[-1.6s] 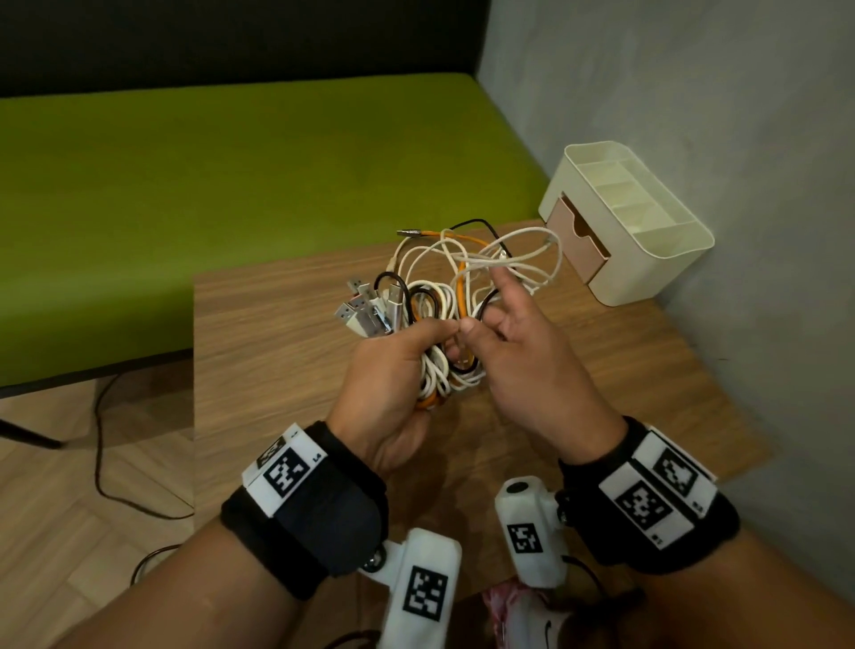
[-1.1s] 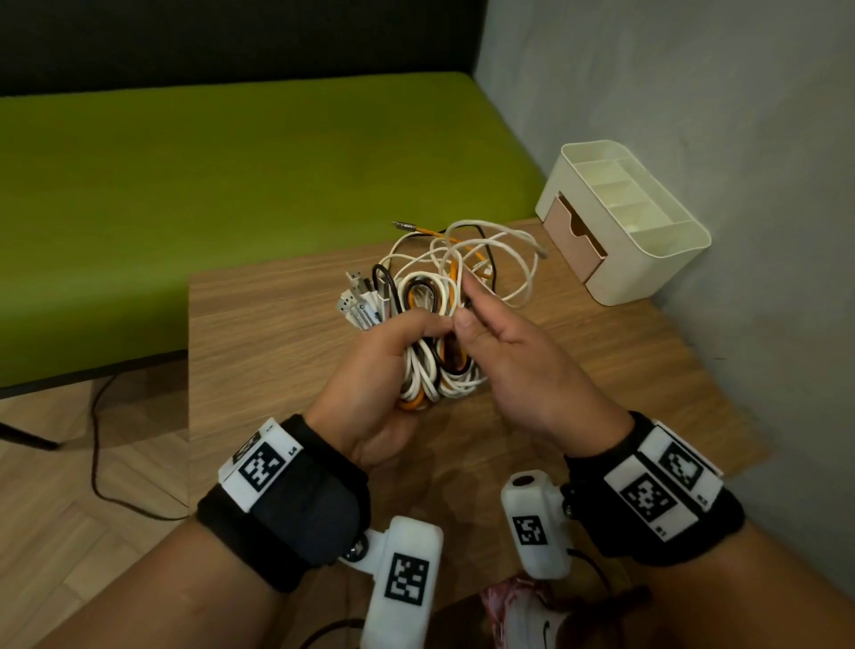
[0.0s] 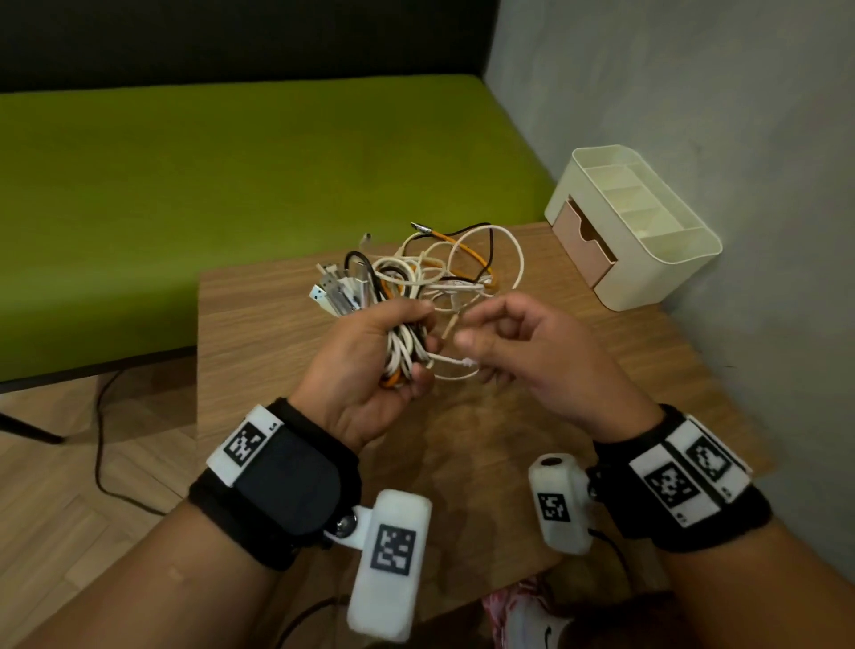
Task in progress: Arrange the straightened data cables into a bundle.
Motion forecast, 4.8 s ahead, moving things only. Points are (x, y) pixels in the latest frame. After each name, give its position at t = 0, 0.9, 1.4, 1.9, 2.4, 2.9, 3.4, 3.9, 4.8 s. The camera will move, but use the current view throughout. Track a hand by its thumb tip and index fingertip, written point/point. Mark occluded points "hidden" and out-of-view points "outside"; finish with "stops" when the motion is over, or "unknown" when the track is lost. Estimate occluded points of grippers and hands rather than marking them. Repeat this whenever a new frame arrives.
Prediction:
bundle of white, black and orange data cables: (403, 301) (436, 321) (429, 302) (422, 297) (428, 313) (429, 310) (438, 317) (387, 277) (443, 306)
left hand: (434, 310)/(430, 312) (477, 343)/(484, 338) (467, 318)/(471, 317) (461, 332)/(455, 333) (468, 356)/(445, 356) (462, 346)/(449, 353) (481, 369)/(492, 350) (433, 298)/(416, 310) (484, 338)/(493, 310)
right hand: (459, 336)/(464, 320) (460, 331)/(467, 330) (468, 329)/(450, 310) (468, 334)/(442, 312) (498, 302)/(471, 297) (521, 300)/(517, 252) (470, 332)/(478, 322) (465, 317)/(457, 297) (507, 282)/(484, 329)

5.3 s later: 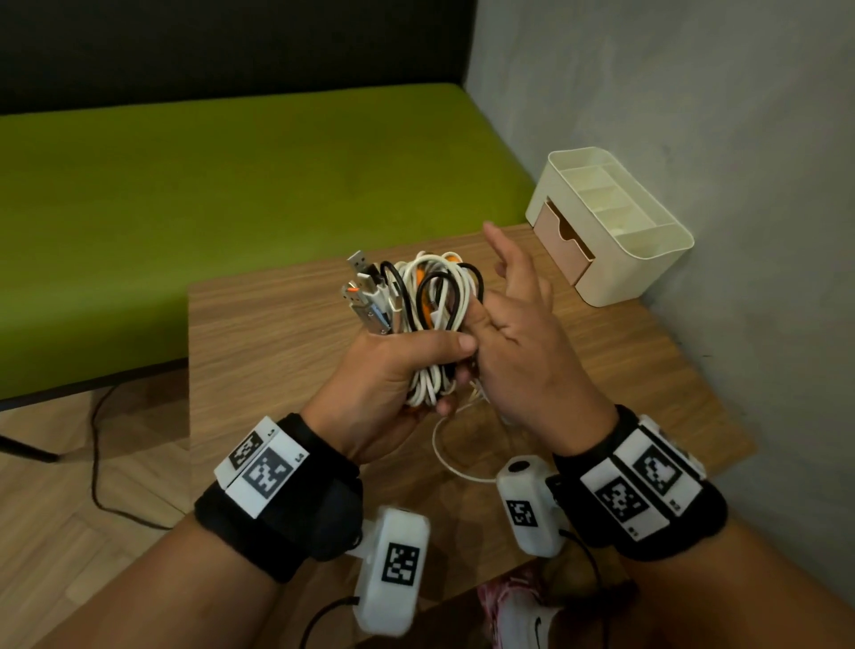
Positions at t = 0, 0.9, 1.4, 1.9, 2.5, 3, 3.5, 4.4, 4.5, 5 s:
bundle of white, black and orange data cables: (426, 316) (403, 294) (342, 265) (315, 263) (353, 276) (353, 275) (316, 261) (328, 265) (327, 265) (315, 257)
left hand: (474, 346)/(473, 331) (451, 327)/(464, 311) (377, 267)/(376, 275) (348, 251)/(334, 266) (381, 280)/(370, 289) (385, 278)/(379, 279) (350, 261)/(339, 268) (358, 264)/(350, 272) (355, 263)/(346, 269) (345, 257)/(334, 263)
right hand: (455, 288)/(442, 332) (432, 356)/(429, 335) (443, 374)/(447, 295) (440, 332)/(432, 340) (475, 307)/(468, 289) (396, 373)/(384, 326) (426, 401)/(425, 394) (473, 313)/(457, 307) (471, 312)/(471, 288) (474, 331)/(472, 355)

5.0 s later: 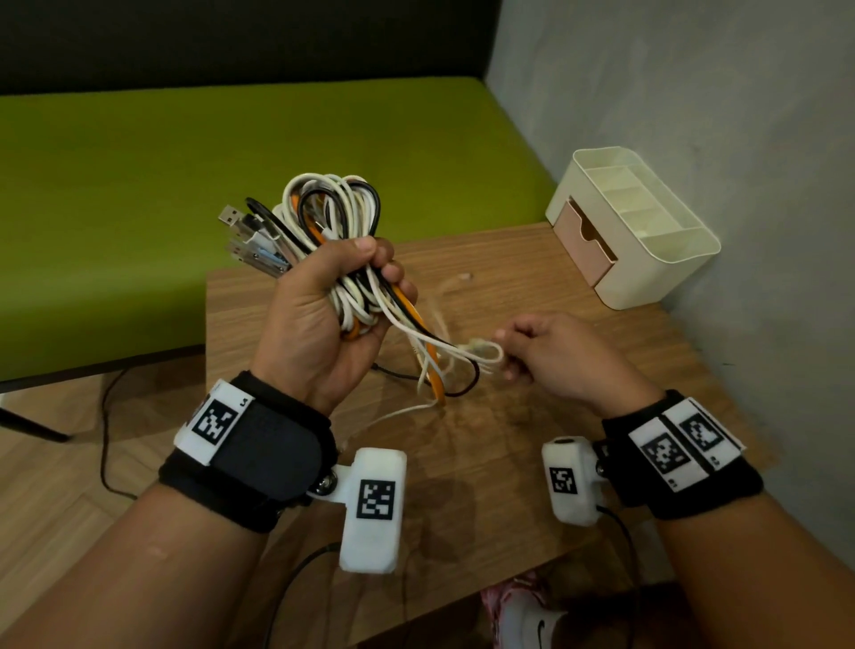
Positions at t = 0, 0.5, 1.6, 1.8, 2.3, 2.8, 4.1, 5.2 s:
bundle of white, black and orange data cables: (342, 248) (390, 273) (364, 279) (360, 277) (389, 293) (413, 300) (437, 309) (441, 312)
left hand: (374, 249)/(366, 254) (431, 278)/(429, 294) (392, 272)/(389, 278) (390, 269)/(388, 274) (421, 284)/(424, 294) (445, 302)/(467, 300) (469, 319)/(465, 310) (493, 332)/(489, 299)
right hand: (496, 329)/(493, 354) (439, 377)/(469, 245) (480, 310)/(483, 326) (468, 313)/(456, 338) (456, 327)/(440, 329) (472, 329)/(474, 291) (486, 302)/(473, 268) (476, 316)/(447, 284)

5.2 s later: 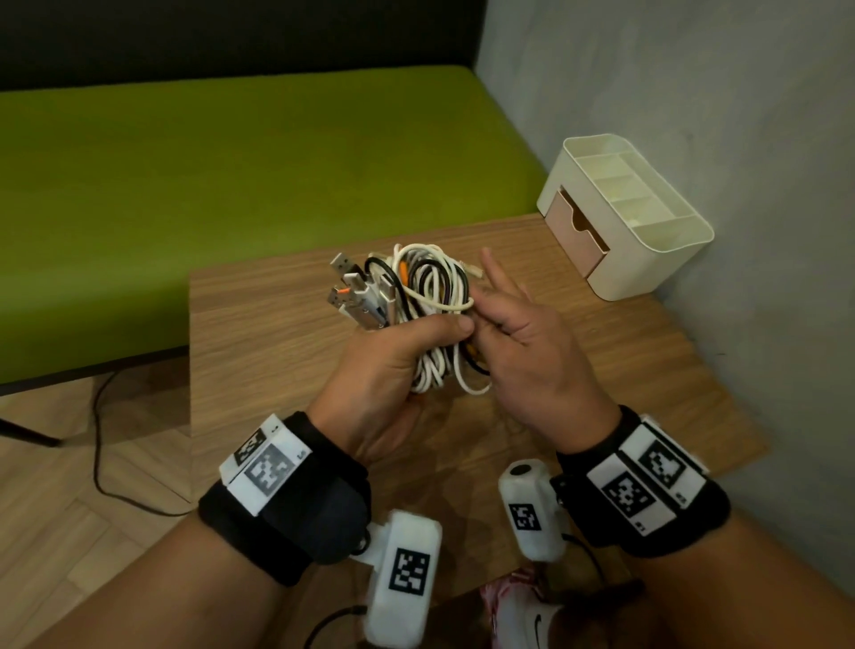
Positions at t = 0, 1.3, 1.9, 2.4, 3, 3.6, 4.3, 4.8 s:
bundle of white, black and orange data cables: (426, 308) (437, 319) (427, 323) (439, 332) (449, 339) (403, 270) (461, 305) (406, 268)
left hand: (479, 328)/(476, 294) (470, 354)/(481, 315) (455, 360)/(486, 329) (461, 379)/(482, 366) (474, 385)/(483, 375) (437, 300)/(443, 291) (487, 337)/(495, 280) (442, 298)/(438, 274)
right hand: (462, 311)/(432, 279) (515, 272)/(522, 272) (472, 324)/(456, 310) (506, 314)/(510, 318) (480, 345)/(457, 266) (496, 271)/(474, 254) (519, 260)/(506, 240) (493, 272)/(491, 263)

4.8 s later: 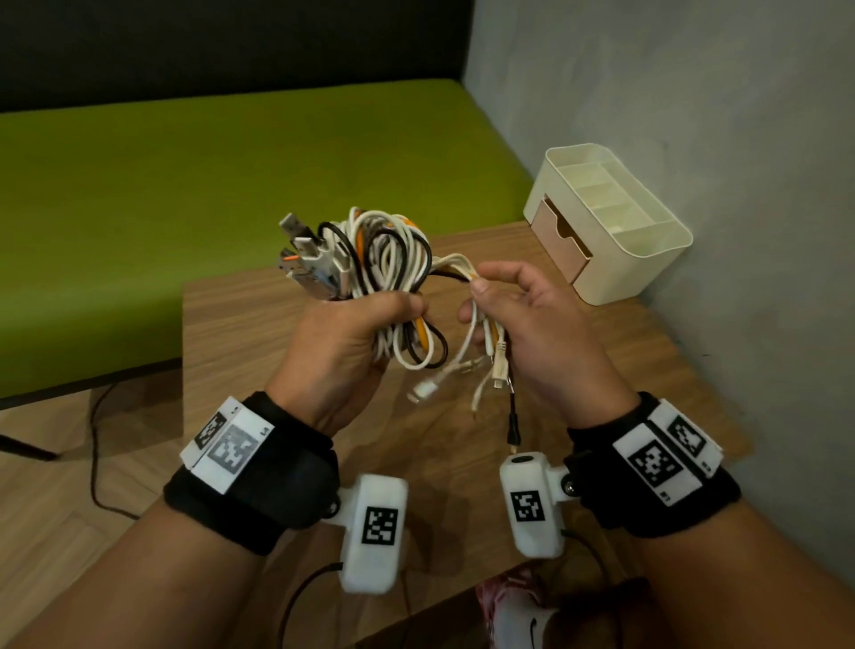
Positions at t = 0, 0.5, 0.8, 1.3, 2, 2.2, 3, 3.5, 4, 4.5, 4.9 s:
bundle of white, black and orange data cables: (387, 278) (381, 276) (401, 297) (446, 317) (436, 316) (430, 312) (415, 306) (428, 316) (407, 304) (421, 313) (398, 302)
left hand: (422, 306)/(419, 283) (426, 311)/(422, 292) (428, 327)/(438, 301) (472, 353)/(477, 308) (491, 348)/(474, 303) (477, 337)/(467, 301) (452, 322)/(455, 298) (486, 340)/(473, 315) (458, 329)/(455, 303) (466, 346)/(472, 321) (440, 344)/(430, 306)
right hand: (472, 280)/(470, 272) (474, 278)/(462, 284) (482, 282)/(466, 271) (481, 265)/(475, 254) (514, 271)/(451, 249) (509, 253)/(434, 242) (451, 309)/(449, 283) (450, 299)/(464, 311) (452, 297)/(458, 268) (439, 348)/(468, 336) (525, 281)/(529, 286)

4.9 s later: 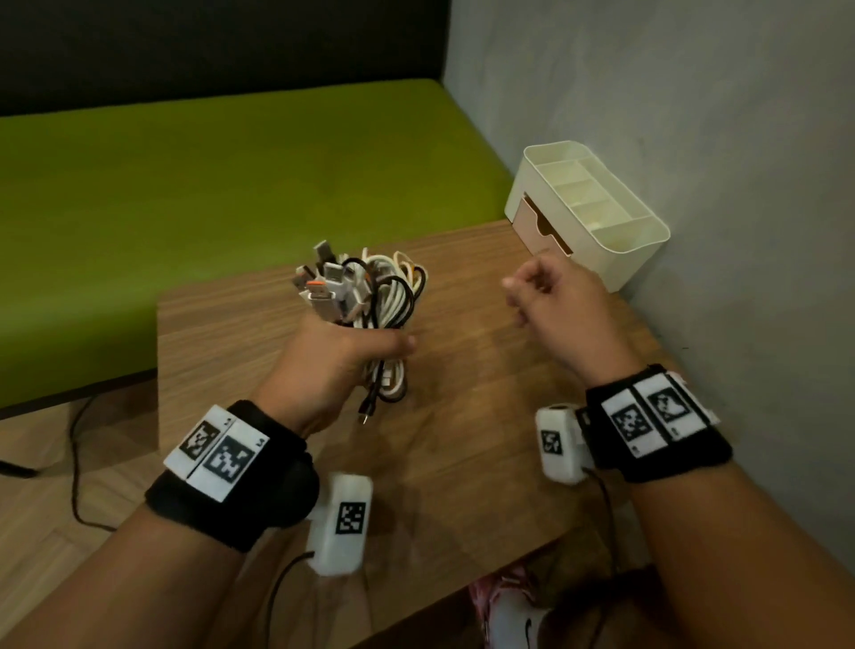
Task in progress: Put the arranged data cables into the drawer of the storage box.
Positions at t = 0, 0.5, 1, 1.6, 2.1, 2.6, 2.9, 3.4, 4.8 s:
bundle of white, black and orange data cables: (374, 305) (385, 314) (366, 304) (349, 291) (361, 295) (383, 307) (443, 345) (449, 374) (405, 380)
cream storage box with compartments: (586, 214) (582, 219) (425, 267) (429, 278) stops
pink drawer of the storage box: (537, 229) (537, 229) (432, 331) (430, 345) (430, 348) (429, 384) (463, 404) (463, 404) (399, 374)
left hand: (418, 347)/(407, 309) (423, 352)/(417, 308) (407, 336)/(400, 299) (391, 324)/(389, 284) (402, 333)/(398, 293) (414, 358)/(412, 306) (447, 398)/(443, 303) (446, 396)/(425, 344) (410, 437)/(416, 372)
right hand: (504, 281)/(508, 285) (569, 260)/(580, 250) (467, 297)/(502, 308) (477, 316)/(469, 295) (463, 344)/(451, 337) (472, 430)/(464, 422) (486, 362)/(509, 359) (436, 403)/(422, 354) (415, 382)/(424, 371)

